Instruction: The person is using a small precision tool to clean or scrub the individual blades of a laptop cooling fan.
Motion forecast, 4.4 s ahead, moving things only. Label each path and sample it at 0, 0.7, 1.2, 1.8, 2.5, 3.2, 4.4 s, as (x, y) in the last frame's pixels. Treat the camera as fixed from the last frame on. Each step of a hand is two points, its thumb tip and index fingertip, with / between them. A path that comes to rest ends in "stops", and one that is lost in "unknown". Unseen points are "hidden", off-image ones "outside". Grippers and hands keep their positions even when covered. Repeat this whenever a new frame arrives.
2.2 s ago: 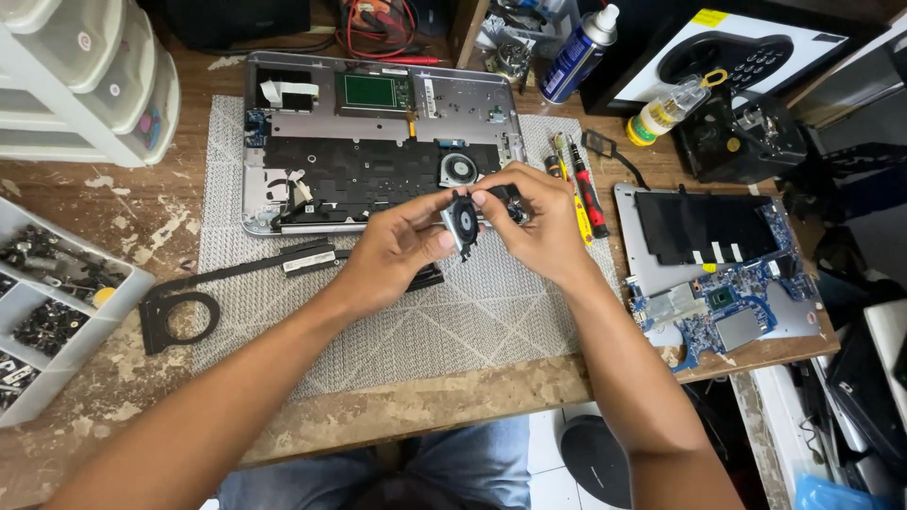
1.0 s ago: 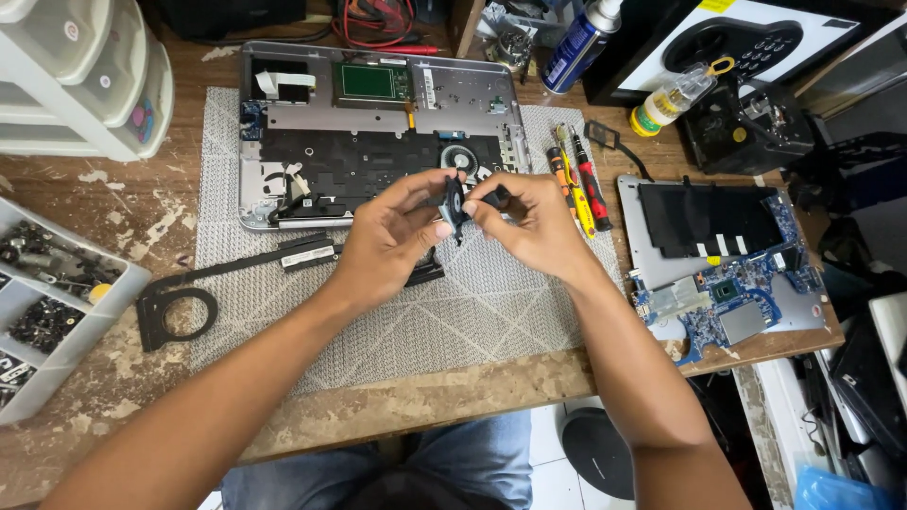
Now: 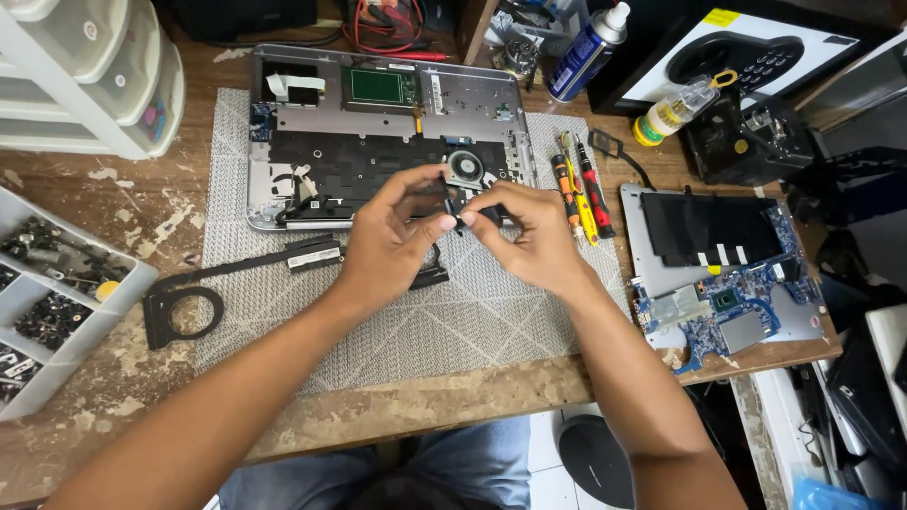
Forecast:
black and silver laptop cooling fan: (451, 203) (446, 195) (459, 213) (466, 221) (454, 204) (403, 174) (430, 222)
small black precision tool: (495, 214) (506, 202) (502, 215) (513, 204) (504, 204) (562, 166) (512, 235)
left hand: (452, 219)/(442, 165) (443, 214)/(436, 163) (461, 227)/(456, 183) (461, 234)/(467, 186) (449, 221)/(453, 166) (373, 171)/(415, 142) (408, 199)/(457, 196)
right hand: (469, 215)/(458, 216) (483, 206)/(476, 205) (473, 209)/(464, 204) (478, 191)/(472, 192) (477, 213)/(466, 214) (539, 166)/(529, 159) (491, 237)/(485, 233)

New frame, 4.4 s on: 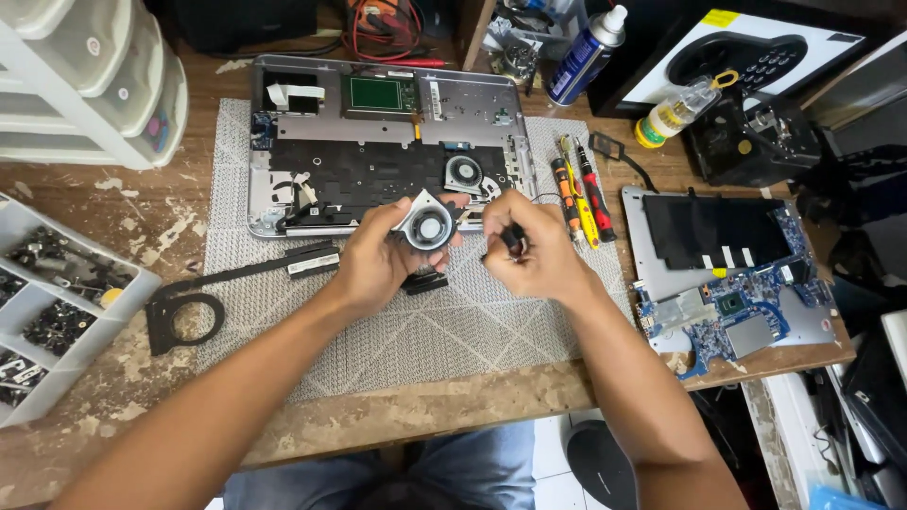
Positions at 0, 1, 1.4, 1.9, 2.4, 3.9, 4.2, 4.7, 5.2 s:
black and silver laptop cooling fan: (428, 227) (428, 226) (432, 224) (447, 220) (445, 219) (445, 216) (443, 212) (452, 228) (440, 216)
small black precision tool: (512, 239) (508, 241) (492, 223) (488, 218) (488, 227) (495, 222) (494, 217) stops
left hand: (405, 205)/(456, 201) (406, 204)/(455, 202) (409, 205)/(456, 194) (430, 213)/(462, 184) (440, 220)/(444, 186) (438, 218)/(443, 183) (437, 214)/(442, 178) (438, 215)/(466, 193) (413, 198)/(451, 174)
right hand: (491, 242)/(484, 237) (488, 246)/(488, 243) (474, 232)/(469, 209) (471, 221)/(469, 205) (462, 227)/(451, 225) (467, 224)/(453, 219) (467, 218)/(455, 214) (473, 213)/(468, 210) (476, 211)/(472, 197)

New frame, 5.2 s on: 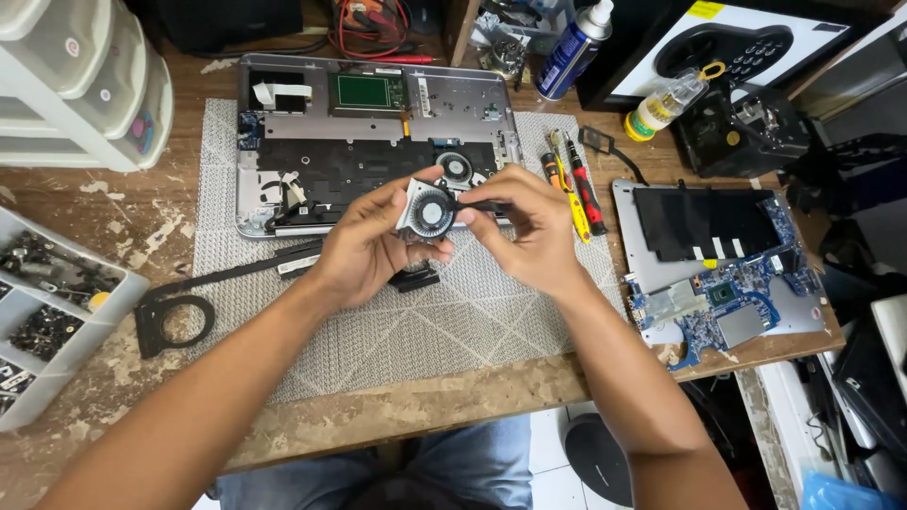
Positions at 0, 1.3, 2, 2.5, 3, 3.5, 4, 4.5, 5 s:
small black precision tool: (486, 207) (474, 211) (487, 209) (494, 206) (468, 212) (465, 207) (471, 209) (484, 208) (507, 194)
left hand: (401, 195)/(440, 170) (418, 199)/(438, 172) (418, 202)/(450, 185) (401, 192)/(443, 174) (420, 208)/(426, 182) (420, 205)/(424, 178) (431, 212)/(435, 184) (429, 214)/(446, 192) (409, 193)/(444, 180)
right hand: (464, 207)/(461, 193) (457, 214)/(448, 210) (463, 198)/(456, 194) (472, 208)/(467, 202) (439, 227)/(434, 222) (441, 219)/(436, 211) (446, 227)/(438, 220) (455, 208)/(449, 203) (487, 192)/(479, 194)

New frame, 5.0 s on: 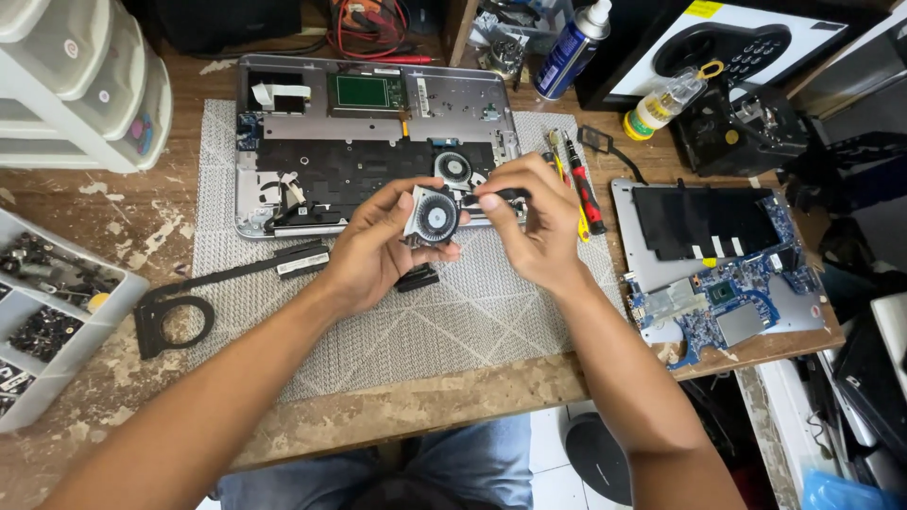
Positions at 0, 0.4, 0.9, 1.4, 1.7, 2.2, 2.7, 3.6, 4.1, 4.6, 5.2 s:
small black precision tool: (506, 194) (472, 222) (479, 221) (481, 206) (484, 203) (482, 214) (481, 210) (480, 209) (484, 199) (483, 202) (472, 215)
left hand: (408, 194)/(443, 181) (422, 207)/(441, 182) (432, 212)/(445, 188) (423, 206)/(443, 185) (419, 203)/(439, 182) (422, 205)/(442, 185) (417, 200)/(434, 177) (433, 209)/(450, 190) (413, 215)/(426, 192) (417, 206)/(421, 180) (431, 214)/(425, 183)
right hand: (486, 192)/(477, 194) (446, 232)/(441, 230) (450, 224)/(442, 224) (458, 209)/(450, 207) (458, 204)/(451, 203) (456, 219)/(446, 218) (455, 212)/(448, 211) (451, 208)/(443, 204) (460, 198)/(451, 199) (457, 206)/(451, 207) (444, 223)/(433, 220)

